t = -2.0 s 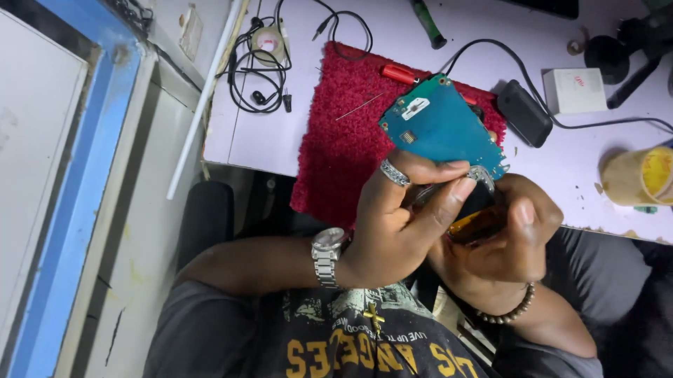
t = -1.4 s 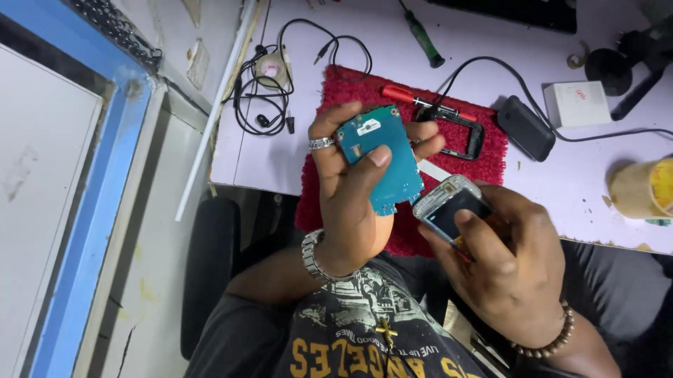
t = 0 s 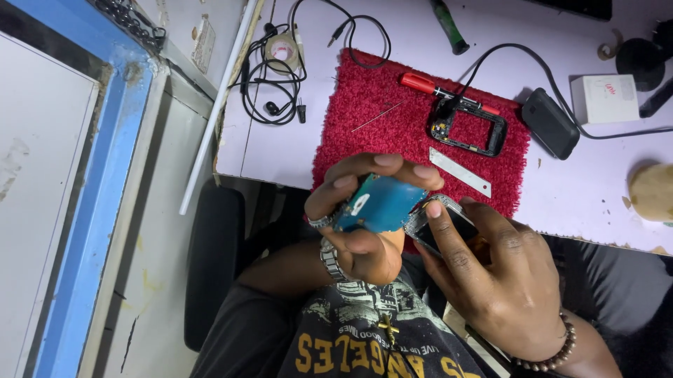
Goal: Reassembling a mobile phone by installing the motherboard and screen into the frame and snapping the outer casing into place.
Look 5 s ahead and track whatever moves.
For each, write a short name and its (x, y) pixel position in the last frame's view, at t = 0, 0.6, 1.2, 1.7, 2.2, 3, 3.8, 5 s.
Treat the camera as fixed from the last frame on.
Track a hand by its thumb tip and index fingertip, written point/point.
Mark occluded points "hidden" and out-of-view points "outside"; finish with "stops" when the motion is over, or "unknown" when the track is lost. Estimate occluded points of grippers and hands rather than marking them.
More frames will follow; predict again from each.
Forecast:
teal phone motherboard: (379, 205) (386, 234) hidden hidden hidden (438, 195) (462, 203) (418, 193)
phone screen assembly with grey rim: (448, 231) (454, 231) hidden hidden hidden (457, 186) (470, 187) (407, 172)
left hand: (345, 243)/(348, 184) (392, 248)/(387, 231) (405, 269)/(445, 247) (409, 295)/(452, 275) (427, 277)/(483, 255) (478, 254)/(487, 267) (428, 199)/(468, 224) (417, 180)/(421, 137)
right hand: (422, 241)/(437, 206) (422, 245)/(437, 210) (434, 243)/(448, 220) (442, 250)/(455, 237) (445, 248)/(463, 218) (446, 217)/(465, 187) (485, 203)/(481, 164) (403, 234)/(446, 176)

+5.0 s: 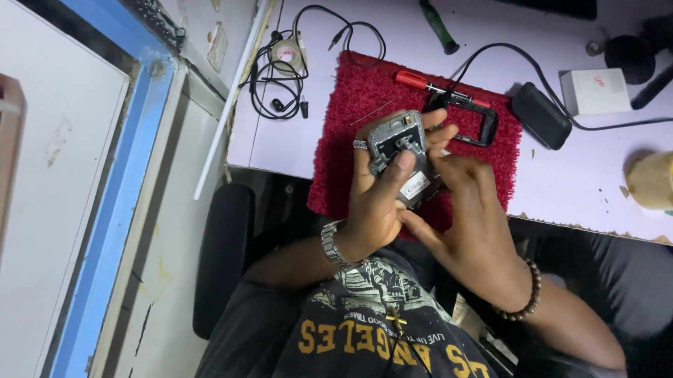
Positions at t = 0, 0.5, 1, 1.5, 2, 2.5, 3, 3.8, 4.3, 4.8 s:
teal phone motherboard: (411, 172) (417, 176) (481, 134) (480, 141) (472, 171) (469, 172) (470, 178) (454, 185) (435, 184) (428, 185)
phone screen assembly with grey rim: (399, 150) (397, 154) (370, 151) (369, 152) (387, 162) (387, 165) (389, 170) (392, 173) (402, 171) (404, 178)
left hand: (407, 156)/(411, 120) (336, 159)/(425, 114) (322, 149)/(370, 99) (324, 151)/(371, 101) (352, 168)/(384, 109) (348, 165)/(392, 111) (352, 173)/(396, 119) (364, 188)/(397, 126) (386, 209)/(410, 140) (387, 213)/(411, 149)
right hand: (401, 216)/(437, 157) (413, 212)/(444, 161) (512, 159)/(470, 124) (515, 169)/(469, 130) (492, 215)/(481, 152) (499, 203)/(460, 157) (499, 201)/(449, 153) (448, 236)/(480, 173) (428, 217)/(438, 192) (421, 222)/(427, 192)

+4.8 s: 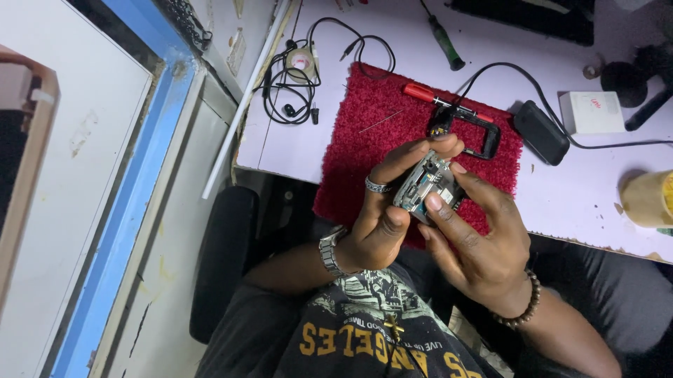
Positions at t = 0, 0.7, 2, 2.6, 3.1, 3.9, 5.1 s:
teal phone motherboard: (435, 191) (486, 173) (448, 204) (438, 202) (438, 192) (423, 192) (438, 194)
phone screen assembly with grey rim: (416, 181) (405, 182) (425, 194) (424, 197) (429, 186) (420, 187) (438, 187)
left hand: (398, 214)/(423, 154) (384, 207)/(406, 145) (406, 228)/(432, 167) (402, 230)/(433, 170) (397, 227)/(437, 166) (419, 201)/(439, 172) (437, 192)/(442, 177)
right hand: (427, 226)/(434, 197) (521, 194)/(477, 163) (445, 242)/(451, 206) (432, 235)/(439, 203) (424, 217)/(435, 196) (438, 214)/(427, 196) (468, 210)/(475, 178)

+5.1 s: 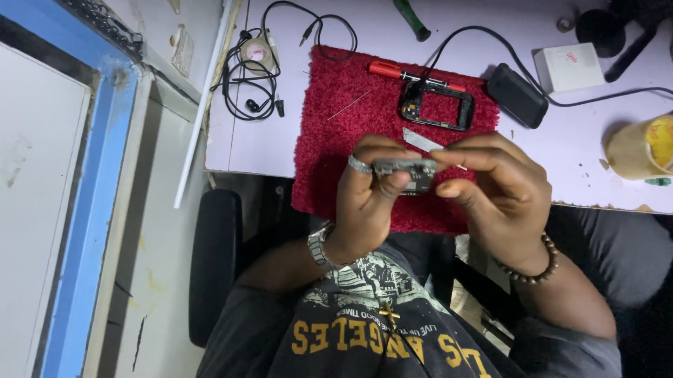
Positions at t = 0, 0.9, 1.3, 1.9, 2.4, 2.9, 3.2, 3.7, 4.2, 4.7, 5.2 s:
teal phone motherboard: (405, 176) (377, 151) (377, 155) (383, 160) (377, 157) (377, 159) (376, 160) (404, 176) (421, 201) (429, 209) (428, 213)
phone screen assembly with grey rim: (405, 169) (377, 146) (377, 151) (383, 156) (377, 153) (377, 154) (375, 157) (403, 172) (422, 198) (429, 205) (429, 208)
left hand: (403, 174)/(409, 159) (351, 134)/(364, 114) (363, 141)/(375, 120) (372, 145)/(388, 124) (362, 144)/(366, 126) (364, 154)/(370, 124) (378, 160)/(369, 128) (407, 183)/(414, 163) (416, 187)/(422, 184) (430, 212)/(429, 189) (434, 224)/(433, 195)
right hand: (437, 190)/(442, 155) (413, 177)/(414, 150) (406, 179)/(414, 152) (412, 182)/(417, 175) (397, 206)/(404, 163) (400, 192)/(397, 167) (403, 196)/(397, 170) (413, 190)/(432, 174) (434, 218)/(452, 193) (445, 218)/(451, 201) (452, 221)/(455, 196)

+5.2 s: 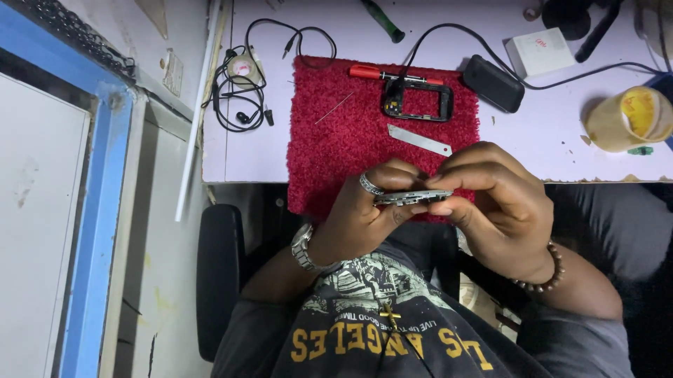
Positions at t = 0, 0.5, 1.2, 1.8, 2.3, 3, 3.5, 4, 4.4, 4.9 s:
teal phone motherboard: (413, 200) (415, 202) (416, 186) (404, 168) (369, 153) (382, 168) (388, 203) (388, 201) (369, 155) (393, 141)
phone screen assembly with grey rim: (413, 195) (414, 198) (415, 181) (406, 166) (368, 150) (382, 162) (387, 198) (387, 197) (368, 151) (391, 136)
left hand: (422, 211)/(416, 183) (424, 208)/(414, 184) (426, 199)/(415, 176) (404, 176)/(404, 155) (372, 162)/(378, 140) (387, 186)/(371, 159) (386, 205)/(404, 183) (385, 207)/(394, 186) (374, 168)/(368, 147) (383, 169)/(374, 146)
right hand: (435, 204)/(435, 180) (448, 200)/(435, 183) (445, 183)/(439, 168) (455, 140)/(431, 136) (417, 174)/(415, 164) (406, 182)/(408, 170) (415, 200)/(415, 180) (417, 201)/(416, 192) (402, 171)/(400, 166) (389, 169)/(388, 170)

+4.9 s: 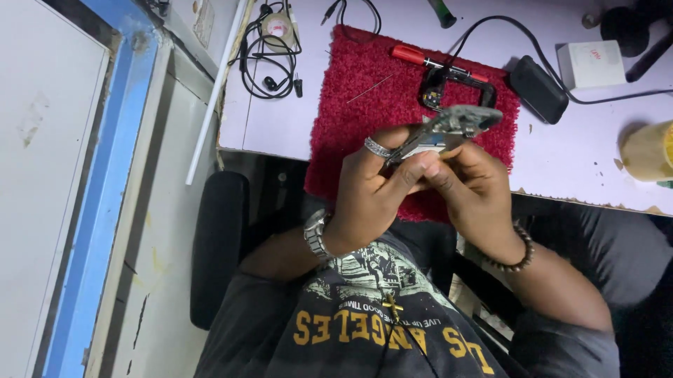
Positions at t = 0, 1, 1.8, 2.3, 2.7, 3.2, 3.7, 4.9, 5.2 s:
teal phone motherboard: (440, 136) (445, 171) (437, 161) (446, 154) (391, 176) (380, 145) (408, 159) (416, 168) (417, 179)
phone screen assembly with grey rim: (439, 131) (445, 168) (438, 158) (446, 149) (391, 173) (380, 145) (408, 159) (416, 168) (417, 179)
black phone casing frame: (457, 92) (457, 92) (457, 92) (457, 92) (457, 92) (459, 96) (470, 98) (530, 96) (535, 123)
left hand: (426, 166)/(419, 138) (437, 169)/(444, 155) (424, 157)/(427, 147) (431, 161)/(425, 125) (405, 155)/(428, 132) (374, 112)/(387, 92) (342, 125)/(414, 82) (362, 131)/(438, 108) (387, 128)/(450, 140)
right hand: (428, 165)/(425, 166) (459, 175)/(480, 164) (462, 178)/(470, 153) (472, 165)/(483, 143) (396, 212)/(407, 221) (474, 130)/(486, 82) (496, 117)/(500, 104) (594, 105)/(576, 96) (603, 124)/(585, 105)

